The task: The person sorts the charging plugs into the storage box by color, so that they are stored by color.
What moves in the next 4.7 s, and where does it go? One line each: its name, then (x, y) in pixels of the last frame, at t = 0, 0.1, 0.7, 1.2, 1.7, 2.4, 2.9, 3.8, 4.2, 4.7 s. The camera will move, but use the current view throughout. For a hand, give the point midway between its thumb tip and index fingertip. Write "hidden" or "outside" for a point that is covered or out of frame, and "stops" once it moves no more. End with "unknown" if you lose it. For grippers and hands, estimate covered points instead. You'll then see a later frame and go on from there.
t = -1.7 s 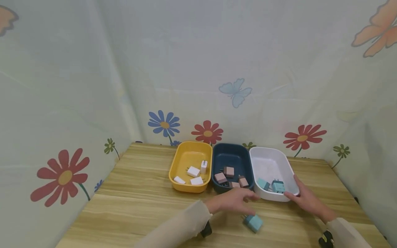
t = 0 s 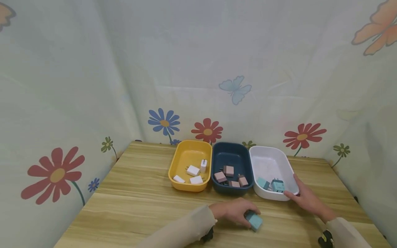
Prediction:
teal charging plug: (254, 221) (255, 221) (252, 218) (250, 213) (253, 206) (258, 196) (262, 191) (265, 181) (265, 178) (264, 176)
left hand: (250, 217) (250, 218) (248, 215) (247, 211) (249, 206) (254, 195) (259, 190) (261, 180) (261, 177) (260, 174)

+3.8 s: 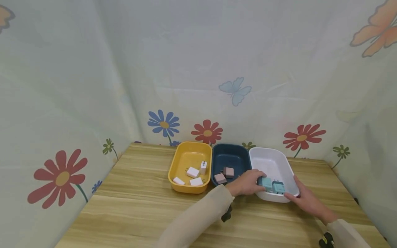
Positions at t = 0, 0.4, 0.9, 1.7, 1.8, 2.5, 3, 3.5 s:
teal charging plug: (265, 183) (265, 179) (265, 177) (262, 174) (262, 174) stops
left hand: (261, 181) (261, 178) (260, 176) (258, 173) (257, 172) (256, 169) (253, 167) (250, 170)

